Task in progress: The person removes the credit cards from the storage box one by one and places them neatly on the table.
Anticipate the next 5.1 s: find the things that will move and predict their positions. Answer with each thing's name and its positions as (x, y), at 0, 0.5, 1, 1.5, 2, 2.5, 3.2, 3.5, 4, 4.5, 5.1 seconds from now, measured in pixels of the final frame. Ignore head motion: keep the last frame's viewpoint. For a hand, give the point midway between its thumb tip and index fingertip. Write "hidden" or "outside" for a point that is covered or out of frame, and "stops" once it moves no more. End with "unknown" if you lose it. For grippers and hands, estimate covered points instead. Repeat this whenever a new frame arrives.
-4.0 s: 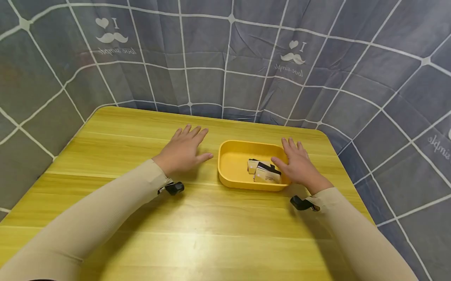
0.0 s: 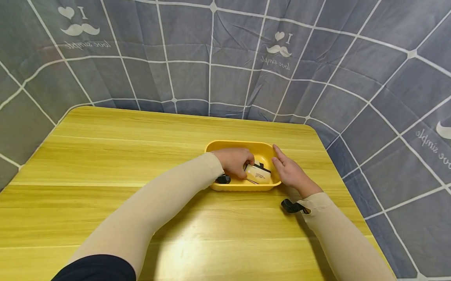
gold card: (258, 176) (262, 177) (269, 179) (268, 171) (258, 158) (242, 148) (206, 139) (190, 142) (174, 150) (181, 158) (187, 164)
left hand: (247, 172) (250, 175) (257, 176) (255, 167) (245, 155) (227, 147) (190, 142) (175, 143) (158, 150) (167, 158) (174, 162)

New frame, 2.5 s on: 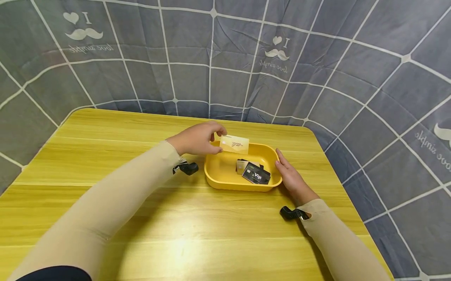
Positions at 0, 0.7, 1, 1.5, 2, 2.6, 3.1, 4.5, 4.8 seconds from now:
gold card: (235, 144) (202, 134) (188, 136) (173, 143) (179, 152) (185, 157) stops
left hand: (222, 143) (188, 136) (174, 138) (159, 143) (167, 151) (174, 155) stops

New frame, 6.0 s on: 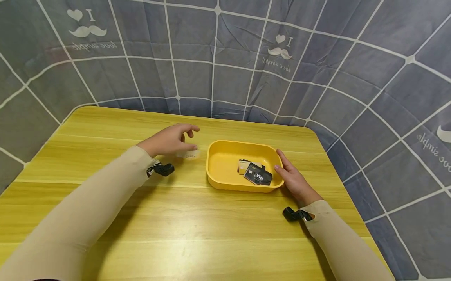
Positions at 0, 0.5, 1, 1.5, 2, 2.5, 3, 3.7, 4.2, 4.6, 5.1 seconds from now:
black VIP card: (258, 175) (258, 175) (258, 175) (258, 175) (257, 170) (257, 170) (257, 169) (257, 170) (257, 170) (257, 169) (256, 161)
left hand: (196, 139) (233, 147) (248, 157) (247, 161) (246, 166) (245, 167) (245, 166) (244, 166) (244, 166) (244, 164) (244, 156)

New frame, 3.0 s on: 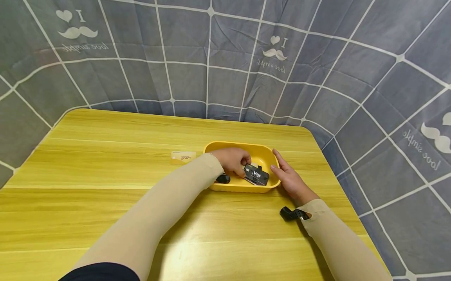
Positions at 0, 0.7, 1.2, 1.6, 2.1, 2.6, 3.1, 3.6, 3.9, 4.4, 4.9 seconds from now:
black VIP card: (256, 174) (256, 175) (256, 175) (256, 174) (255, 166) (242, 149) (213, 135) (183, 137) (167, 140) (150, 148) (151, 151)
left hand: (245, 171) (244, 172) (243, 172) (244, 170) (244, 162) (230, 145) (199, 133) (169, 135) (153, 139) (136, 147) (139, 150)

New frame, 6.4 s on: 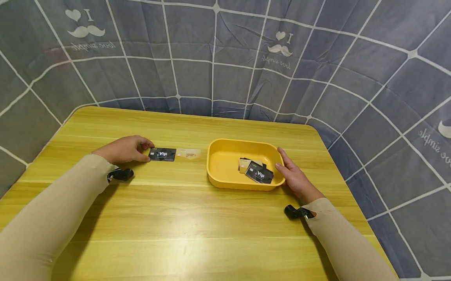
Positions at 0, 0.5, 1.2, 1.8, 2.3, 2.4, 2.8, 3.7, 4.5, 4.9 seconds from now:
left hand: (150, 153) (151, 153) (151, 153) (167, 132) (213, 134) (222, 137) (244, 147) (256, 161) (253, 171) (252, 172)

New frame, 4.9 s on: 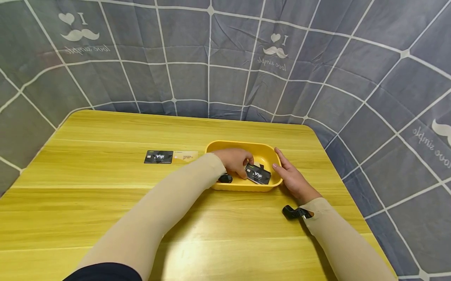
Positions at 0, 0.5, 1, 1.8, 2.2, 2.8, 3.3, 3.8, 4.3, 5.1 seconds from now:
black VIP card: (258, 174) (258, 174) (257, 174) (256, 172) (256, 172) (257, 171) (256, 163) (240, 146) (191, 130) (133, 143)
left hand: (247, 172) (247, 172) (247, 171) (244, 168) (245, 168) (244, 167) (245, 160) (227, 143) (177, 130) (119, 144)

